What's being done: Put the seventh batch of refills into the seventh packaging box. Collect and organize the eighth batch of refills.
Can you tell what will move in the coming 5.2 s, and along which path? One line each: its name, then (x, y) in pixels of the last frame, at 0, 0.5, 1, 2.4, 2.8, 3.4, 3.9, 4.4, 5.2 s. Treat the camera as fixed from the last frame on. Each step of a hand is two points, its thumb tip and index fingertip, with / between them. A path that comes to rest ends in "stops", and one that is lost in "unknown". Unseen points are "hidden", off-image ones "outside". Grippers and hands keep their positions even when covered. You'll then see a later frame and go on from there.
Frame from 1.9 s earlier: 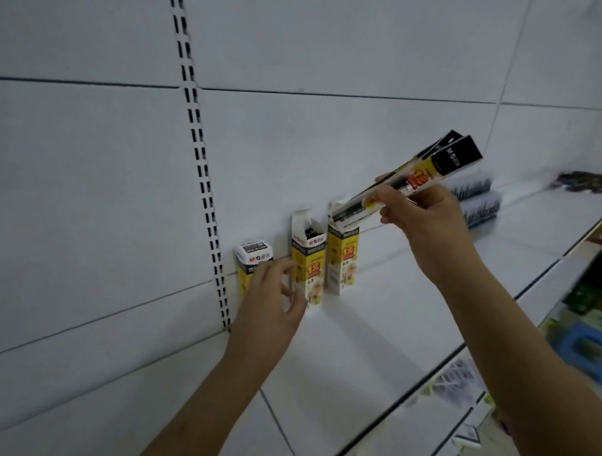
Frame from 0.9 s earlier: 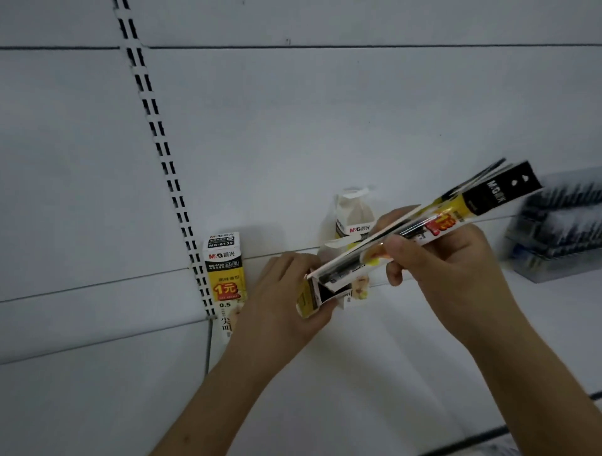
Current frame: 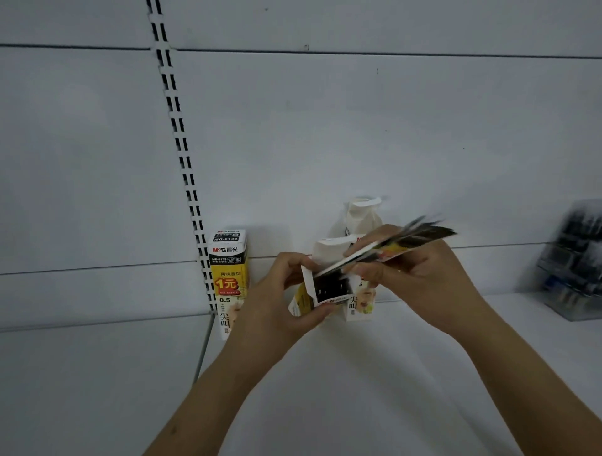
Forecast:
open yellow and white refill box: (318, 289) (315, 288) (320, 291) (315, 283) (329, 262) stops
bunch of packaged pen refills: (381, 248) (345, 262) (353, 272) (314, 241) hidden hidden hidden hidden hidden
left hand: (335, 308)/(315, 269) (340, 304)/(317, 265) (344, 309)/(323, 269) (321, 325)/(313, 302) (275, 362)/(270, 323) outside outside outside outside
right hand: (352, 266)/(350, 258) (337, 283)/(325, 248) (336, 270)/(328, 264) (319, 286)/(316, 269) (254, 253)/(259, 217) outside outside outside outside

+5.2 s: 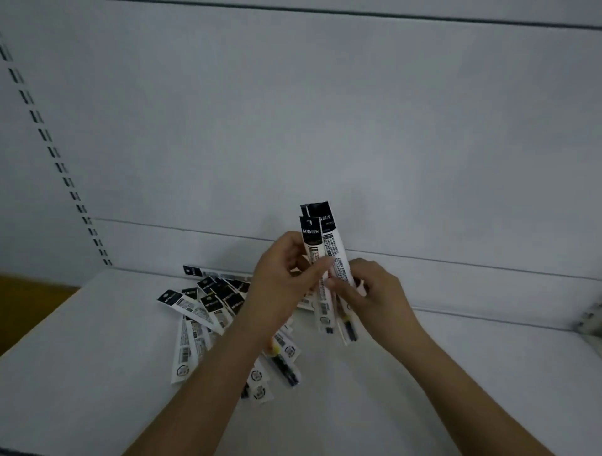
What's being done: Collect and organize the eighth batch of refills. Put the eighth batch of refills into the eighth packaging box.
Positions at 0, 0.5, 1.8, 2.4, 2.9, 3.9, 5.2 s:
bunch of packaged pen refills: (326, 270) (350, 275) (355, 284) (354, 293) (348, 287) outside outside
left hand: (329, 258)/(321, 248) (358, 281)/(348, 249) (361, 316)/(355, 306) (366, 326)/(361, 315) (351, 320)/(358, 318) outside outside
right hand: (328, 276)/(327, 277) (353, 298)/(350, 301) (350, 275)/(358, 265) (340, 292)/(345, 272) (342, 300)/(349, 284) outside outside

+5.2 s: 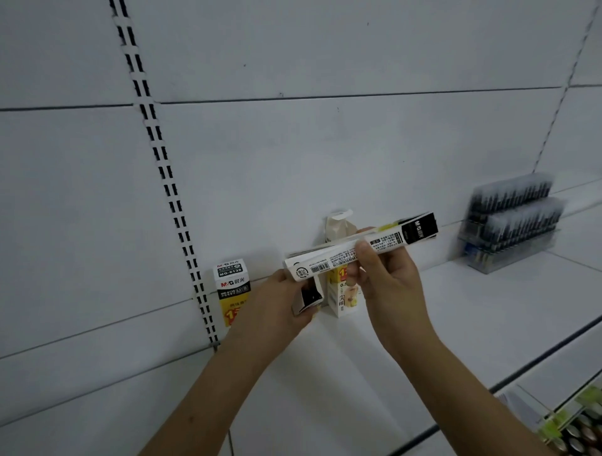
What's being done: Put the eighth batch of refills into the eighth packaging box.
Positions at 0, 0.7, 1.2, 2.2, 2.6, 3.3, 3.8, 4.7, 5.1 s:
open yellow and white refill box: (309, 295) (310, 293) (315, 296) (313, 294) (317, 293) (319, 291) (321, 292) (318, 293) (313, 293)
bunch of packaged pen refills: (362, 247) (366, 249) (369, 250) (330, 258) (325, 261) (333, 274) hidden hidden hidden
left hand: (320, 304)/(318, 263) (319, 303)/(316, 293) (323, 300)/(316, 294) (319, 298)/(308, 291) (328, 297)/(305, 275) (334, 295)/(315, 273) (325, 306)/(313, 282) (324, 297)/(308, 280) (324, 307)/(307, 291)
right hand: (359, 244)/(351, 240) (360, 249)/(355, 247) (365, 251)/(359, 244) (324, 266)/(325, 258) (316, 271)/(326, 276) (318, 276)/(317, 273) (322, 270)/(314, 269) (307, 277)/(327, 232) (300, 282)/(317, 261)

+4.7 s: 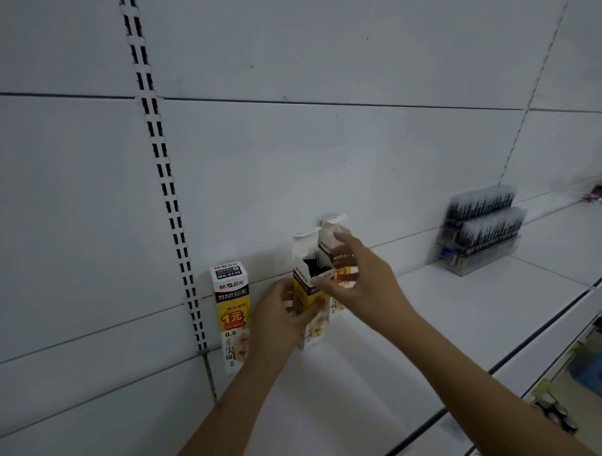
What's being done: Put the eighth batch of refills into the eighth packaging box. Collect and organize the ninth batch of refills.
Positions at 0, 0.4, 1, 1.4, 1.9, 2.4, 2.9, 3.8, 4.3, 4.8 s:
open yellow and white refill box: (310, 296) (305, 297) (331, 288) stops
bunch of packaged pen refills: hidden hidden hidden hidden hidden outside outside outside outside (272, 381)
left hand: (322, 299)/(306, 283) (322, 310)/(305, 294) (285, 377)/(273, 343) outside unknown
right hand: (311, 279)/(328, 234) (301, 284)/(317, 263) (259, 278)/(266, 241) outside outside outside outside outside outside (261, 375)/(242, 384)

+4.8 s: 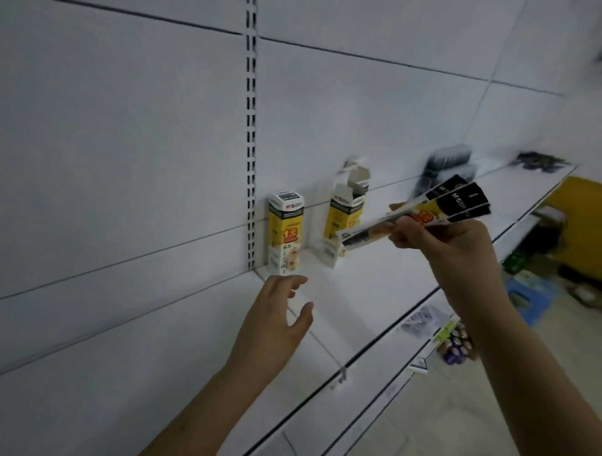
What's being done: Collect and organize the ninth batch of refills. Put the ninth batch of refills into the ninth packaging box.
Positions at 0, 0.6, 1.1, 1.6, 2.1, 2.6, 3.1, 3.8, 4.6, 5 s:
open yellow and white refill box: (341, 224) (325, 238) (330, 242) (347, 236) (351, 238) (350, 233) (347, 234) (342, 235) (339, 235) (335, 233)
bunch of packaged pen refills: (414, 215) (419, 143) (412, 160) (426, 167) (391, 185) (393, 170) (377, 178) (366, 180) (357, 190) (343, 193)
left hand: (311, 301)/(310, 277) (368, 198)/(354, 187) (369, 209)/(362, 198) (382, 214)/(376, 203) (383, 216)/(374, 207) (381, 209)/(361, 186) (374, 209)/(366, 196) (365, 234)/(355, 218) (360, 244)/(348, 231) (360, 243)/(346, 232)
right hand: (401, 217)/(395, 220) (418, 135)/(410, 138) (416, 155)/(400, 164) (422, 169)/(411, 177) (387, 187)/(386, 189) (381, 183)/(399, 175) (366, 179)/(373, 178) (362, 186)/(363, 182) (358, 190)/(357, 195) (361, 174)/(357, 178)

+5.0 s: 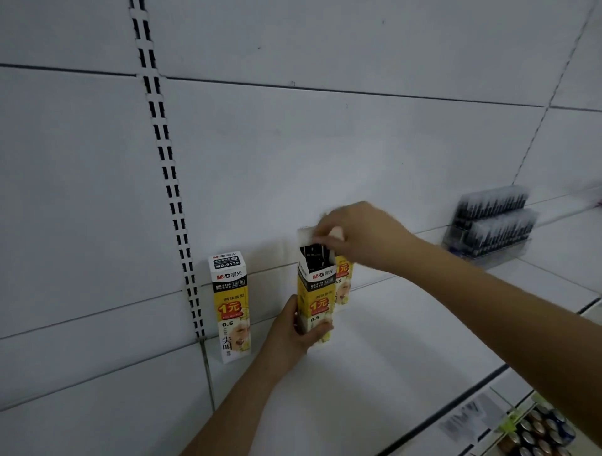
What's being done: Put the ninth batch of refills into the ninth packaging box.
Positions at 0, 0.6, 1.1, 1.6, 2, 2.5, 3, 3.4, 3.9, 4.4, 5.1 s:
bunch of packaged pen refills: (317, 254) (319, 255) (322, 253) (326, 243) (324, 245) (335, 208) (414, 200) (372, 278) (335, 217) (321, 254) (353, 270)
left hand: (332, 323)/(319, 304) (331, 320)/(315, 295) (330, 302)/(317, 273) (327, 301)/(313, 273) (331, 288)/(311, 252) (313, 253)/(312, 250) (317, 252)/(307, 263) (317, 254)/(307, 260) (338, 260)/(308, 241) (339, 287)/(317, 252) (318, 285)/(303, 260)
right hand: (322, 236)/(320, 239) (317, 257)/(321, 242) (321, 248)/(327, 247) (331, 229)/(326, 229) (307, 254)/(330, 249) (339, 172)/(338, 179) (418, 164)/(405, 144) (312, 248)/(320, 240) (317, 240)/(323, 220) (327, 254)/(329, 262) (340, 269)/(324, 257)

